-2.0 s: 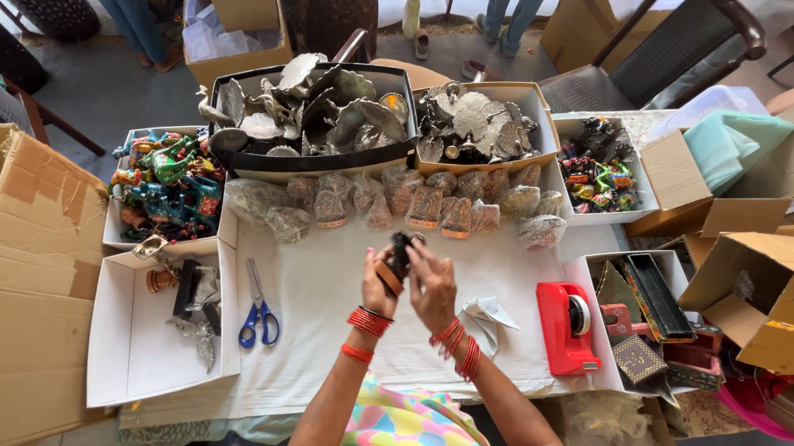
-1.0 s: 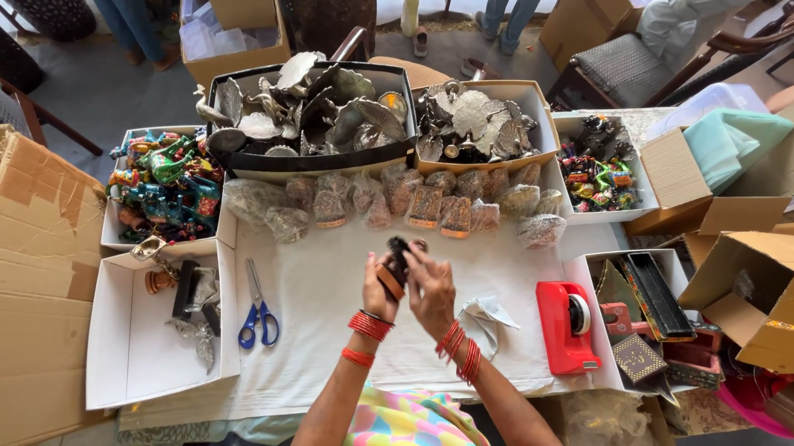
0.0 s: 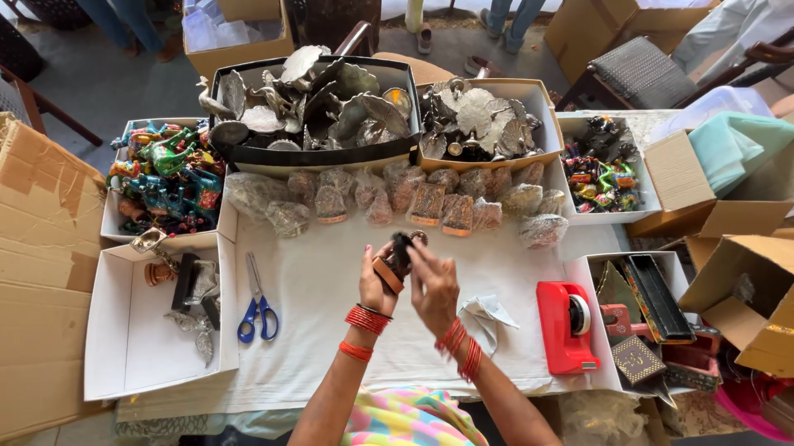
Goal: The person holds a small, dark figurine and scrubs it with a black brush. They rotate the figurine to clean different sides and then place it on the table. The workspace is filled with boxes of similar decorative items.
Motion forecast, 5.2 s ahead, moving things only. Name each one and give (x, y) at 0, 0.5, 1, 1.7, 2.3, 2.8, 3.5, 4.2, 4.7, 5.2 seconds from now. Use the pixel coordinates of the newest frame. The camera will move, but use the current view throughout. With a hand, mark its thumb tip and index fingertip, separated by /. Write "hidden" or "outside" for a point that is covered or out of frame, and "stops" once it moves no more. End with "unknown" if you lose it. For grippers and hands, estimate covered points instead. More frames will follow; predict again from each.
black scrubbing brush: (403, 247) (403, 251) (404, 246) (416, 228) (397, 252) (392, 260) (407, 246) stops
right hand: (414, 268)/(413, 248) (415, 273)/(413, 253) (415, 267)/(414, 248) (421, 247)/(423, 227) (408, 274)/(406, 254) (409, 281)/(406, 261) (415, 269)/(415, 249) (419, 258)/(419, 236) (419, 260)/(422, 241) (418, 265)/(416, 243)

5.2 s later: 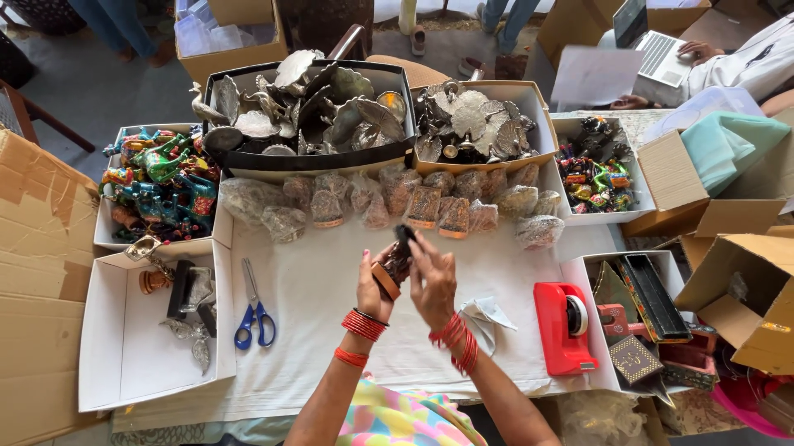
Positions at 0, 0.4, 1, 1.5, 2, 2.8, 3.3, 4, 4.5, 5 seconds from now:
black scrubbing brush: (407, 239) (411, 236) (413, 235) (409, 237) (413, 232) (399, 252) (387, 261) (373, 262) (377, 262) (421, 280)
left hand: (365, 252)/(397, 243) (370, 259)/(400, 251) (362, 251)/(396, 242) (358, 252)/(393, 242) (362, 251)/(395, 242) (357, 254)/(390, 243) (359, 251)/(395, 244) (349, 251)/(404, 244) (344, 251)/(395, 245) (381, 253)/(396, 249)
right hand: (416, 262)/(413, 240) (418, 257)/(417, 235) (418, 259)/(420, 239) (416, 259)/(417, 240) (420, 253)/(421, 233) (411, 273)/(409, 252) (402, 283)/(393, 260) (391, 279)/(384, 255) (395, 280)/(388, 255) (432, 276)/(423, 267)

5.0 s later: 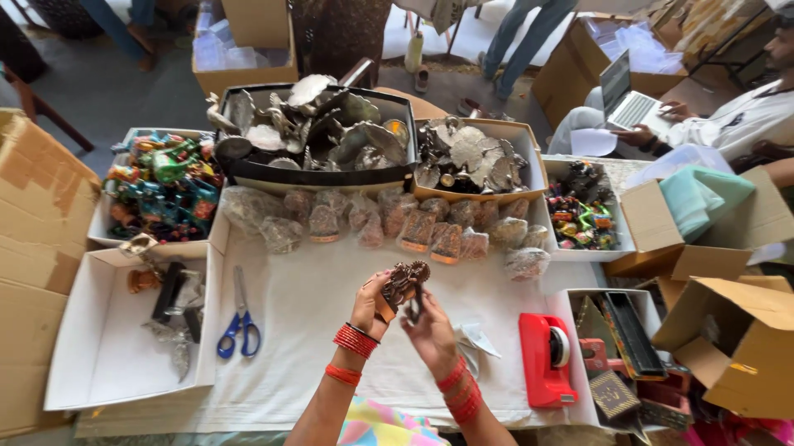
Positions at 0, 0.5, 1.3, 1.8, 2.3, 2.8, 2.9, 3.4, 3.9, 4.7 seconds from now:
small dark copper figurine: (401, 286) (378, 289) (363, 278) (357, 280) (367, 284) (360, 282) (361, 281) (374, 274) (375, 271) (381, 274)
black scrubbing brush: (417, 300) (395, 294) (387, 290) (379, 291) (385, 305) (380, 301) (385, 296) (392, 288) (381, 296) (380, 277)
left hand: (382, 270)/(396, 267) (377, 288)/(386, 277) (345, 283)/(367, 257) (341, 283)/(361, 258) (349, 282)/(366, 261) (334, 271)/(364, 258) (338, 271)/(368, 259) (347, 259)/(382, 248) (341, 259)/(387, 249) (351, 270)/(391, 259)
right hand: (428, 297)/(420, 288) (400, 303)/(401, 288) (394, 295)/(407, 269) (384, 302)/(397, 275) (392, 327)/(396, 295) (404, 328)/(380, 306) (417, 311)/(395, 285) (420, 321)/(400, 293) (402, 323)/(383, 301) (392, 300)/(388, 269)

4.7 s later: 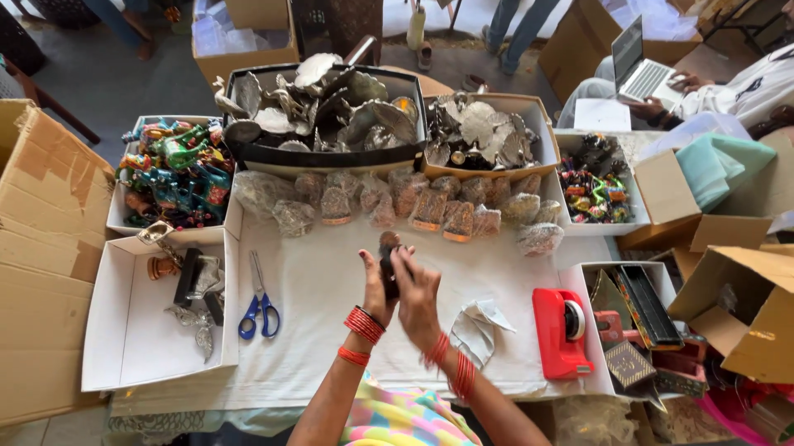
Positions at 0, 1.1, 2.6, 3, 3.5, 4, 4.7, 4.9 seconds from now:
small dark copper figurine: (390, 260) (394, 268) (402, 272) (406, 275) (401, 277) (400, 278) (396, 272) (397, 269)
black scrubbing brush: (390, 263) (405, 238) (409, 244) (421, 240) (409, 244) (407, 246) (404, 261) (398, 275)
left hand: (359, 257)/(398, 245) (369, 258)/(399, 247) (383, 258)/(412, 255) (385, 258)/(416, 254) (380, 259)/(409, 255) (381, 258)/(413, 262) (371, 255)/(403, 249) (370, 257)/(404, 254)
right hand: (402, 285)/(397, 255) (410, 256)/(411, 227) (415, 265)/(418, 238) (422, 260)/(423, 231) (413, 262)/(413, 234) (415, 267)/(413, 240) (415, 283)/(414, 258) (409, 299)/(408, 273)

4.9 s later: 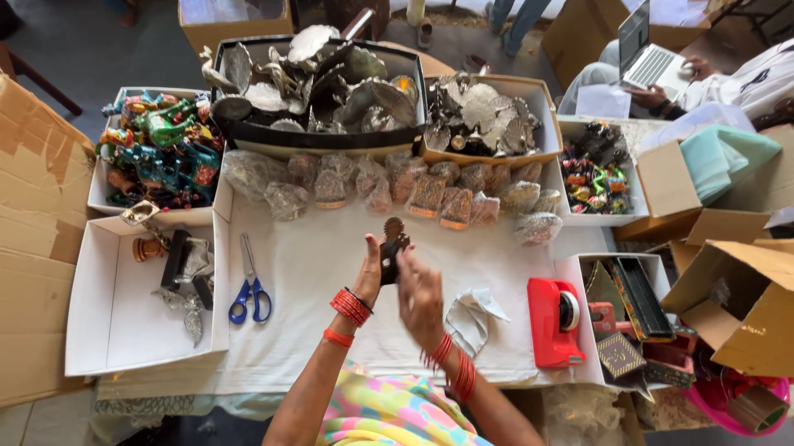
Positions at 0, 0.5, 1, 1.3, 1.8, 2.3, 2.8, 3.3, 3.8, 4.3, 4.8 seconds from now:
small dark copper figurine: (392, 250) (387, 245) (389, 249) (388, 261) (386, 261) (391, 254) (390, 253) (383, 249) (372, 243) (375, 250) (392, 265)
black scrubbing brush: (393, 256) (386, 263) (384, 271) (394, 239) (390, 240) (404, 233) (405, 229) (398, 229) (399, 241) (427, 252) (387, 267)
left hand: (363, 239)/(399, 235) (354, 238)/(396, 229) (355, 237)/(397, 233) (363, 239)/(403, 238) (354, 238)/(397, 236) (358, 236)/(401, 233) (357, 235)/(399, 232) (346, 234)/(386, 223) (333, 238)/(364, 214) (359, 236)/(377, 222) (380, 252)/(398, 239)
right hand: (404, 281)/(403, 255) (400, 286)/(396, 258) (394, 292)/(388, 267) (403, 264)/(403, 238) (401, 263)/(399, 235) (407, 255)/(407, 226) (407, 251)/(406, 223) (407, 254)/(407, 225) (404, 262)/(403, 234) (432, 257)/(438, 234) (400, 287)/(399, 257)

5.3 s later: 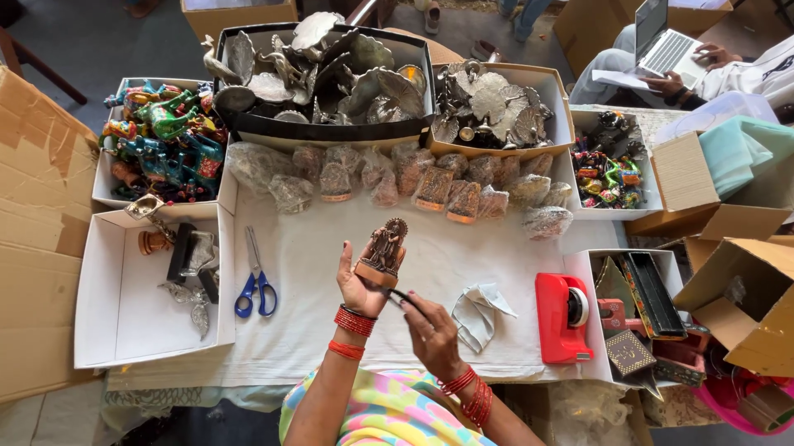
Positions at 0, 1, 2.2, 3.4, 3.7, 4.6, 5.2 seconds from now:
small dark copper figurine: (383, 253) (395, 258) (391, 259) (391, 257) (408, 252) (390, 254) (391, 265)
black scrubbing brush: (397, 296) (401, 255) (397, 229) (388, 266) (378, 262) (391, 266) (386, 275)
left hand: (343, 242)/(381, 230) (372, 249)/(391, 235) (363, 243)/(393, 237) (339, 238)/(390, 232) (353, 239)/(409, 233) (342, 240)/(392, 234) (346, 250)/(394, 251)
right hand: (407, 316)/(405, 302) (415, 277)/(410, 258) (404, 246)/(401, 225) (405, 291)/(397, 271) (393, 279)/(383, 259) (402, 288)/(393, 271) (399, 295)/(387, 277)

